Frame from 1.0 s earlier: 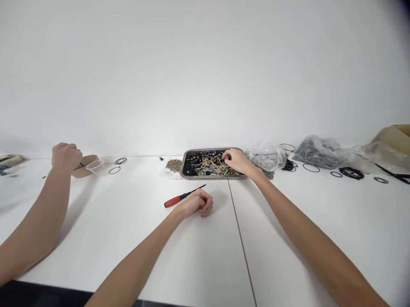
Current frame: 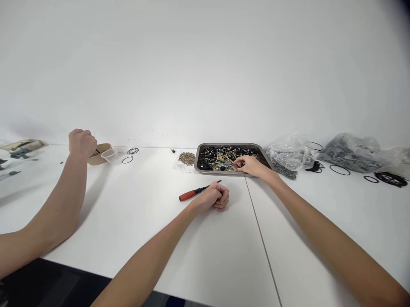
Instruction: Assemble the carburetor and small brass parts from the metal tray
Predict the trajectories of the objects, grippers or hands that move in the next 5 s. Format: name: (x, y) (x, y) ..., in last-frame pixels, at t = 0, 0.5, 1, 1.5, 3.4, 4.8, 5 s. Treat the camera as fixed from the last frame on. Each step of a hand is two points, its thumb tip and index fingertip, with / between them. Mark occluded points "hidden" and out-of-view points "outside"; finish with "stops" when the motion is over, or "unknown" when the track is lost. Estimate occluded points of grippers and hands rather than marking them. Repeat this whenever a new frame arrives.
left hand: (219, 204)/(219, 201) (219, 203)/(219, 201) (234, 190)/(238, 189) (232, 194)/(234, 194) (229, 190)/(231, 192) (231, 194)/(230, 198) (220, 203)/(219, 201)
right hand: (237, 169)/(234, 166) (237, 169)/(235, 165) (237, 165)/(233, 160) (234, 158)/(233, 156) (242, 196)/(241, 189) (242, 196)/(235, 192) (241, 196)/(235, 193)

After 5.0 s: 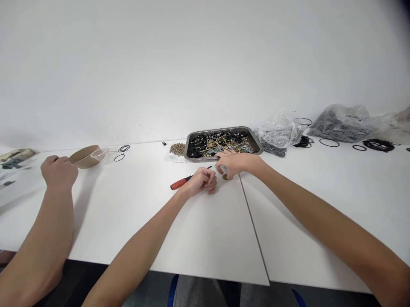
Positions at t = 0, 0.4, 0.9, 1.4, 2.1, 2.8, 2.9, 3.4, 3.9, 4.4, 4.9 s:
long brass screw: hidden hidden hidden hidden hidden hidden hidden (239, 143) (227, 152) (211, 163) (218, 165)
left hand: (209, 186)/(207, 184) (209, 187)/(208, 184) (209, 187)/(207, 184) (209, 187)/(207, 184) (210, 187)/(207, 184) (209, 187)/(208, 184) (209, 186)/(207, 184) (208, 186)/(207, 184) (213, 166)/(219, 163) (209, 162)/(211, 169) (214, 167)/(214, 174)
right hand: (230, 178)/(225, 176) (229, 177)/(226, 175) (227, 175)/(227, 169) (225, 155)/(228, 155) (245, 147)/(239, 149) (242, 147)/(240, 148) (242, 147)/(240, 148) (240, 144)/(238, 144) (214, 151)/(212, 150) (217, 160)/(214, 156) (253, 140)/(250, 142)

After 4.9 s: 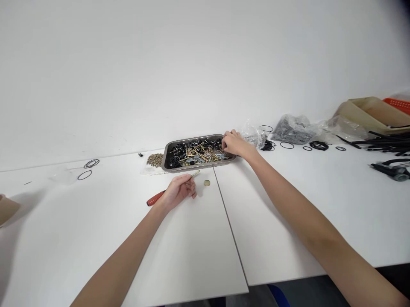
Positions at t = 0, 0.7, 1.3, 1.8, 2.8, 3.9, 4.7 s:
long brass screw: (195, 174) (195, 175) (201, 179) (204, 181) (201, 183) (203, 181) (203, 181)
left hand: (192, 176)/(192, 184) (192, 176)/(192, 184) (197, 180)/(196, 186) (199, 182)/(198, 189) (200, 182)/(197, 190) (201, 184)/(201, 185) (202, 185)/(201, 183)
right hand: (227, 147)/(225, 149) (225, 151)/(224, 154) (209, 181)/(207, 178) (209, 180)/(208, 179) (207, 186)/(204, 187) (209, 182)/(206, 181) (208, 181)/(207, 179)

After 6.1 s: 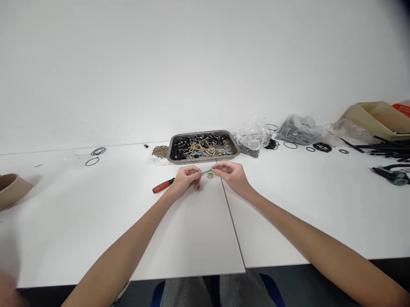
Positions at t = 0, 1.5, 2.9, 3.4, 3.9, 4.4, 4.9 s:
right hand: (213, 170)/(213, 169) (220, 142)/(216, 138) (227, 134)/(219, 132) (227, 141)/(220, 139) (228, 134)/(221, 133) (196, 144)/(192, 144) (185, 148)/(178, 146)

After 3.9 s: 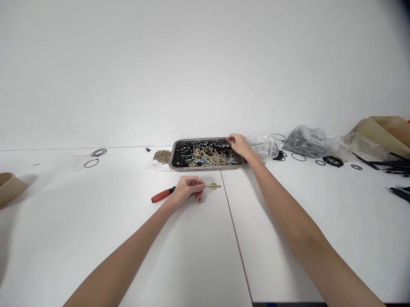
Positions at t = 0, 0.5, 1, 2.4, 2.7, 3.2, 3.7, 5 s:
right hand: (232, 142)/(226, 140) (199, 151)/(195, 151) (187, 154)/(180, 152) (189, 158)/(186, 155) (195, 162)/(192, 157) (200, 158)/(198, 159) (220, 137)/(216, 134) unknown

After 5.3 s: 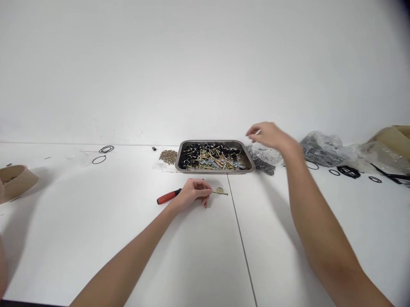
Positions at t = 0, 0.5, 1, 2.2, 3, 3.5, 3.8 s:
small black screw: hidden hidden hidden hidden hidden (202, 145) (275, 133)
right hand: (251, 141)/(246, 141) (216, 165)/(212, 165) (204, 168)/(201, 169) (192, 164)/(185, 160) (191, 166)/(186, 167) (207, 148)/(207, 148) (277, 134)/(273, 134)

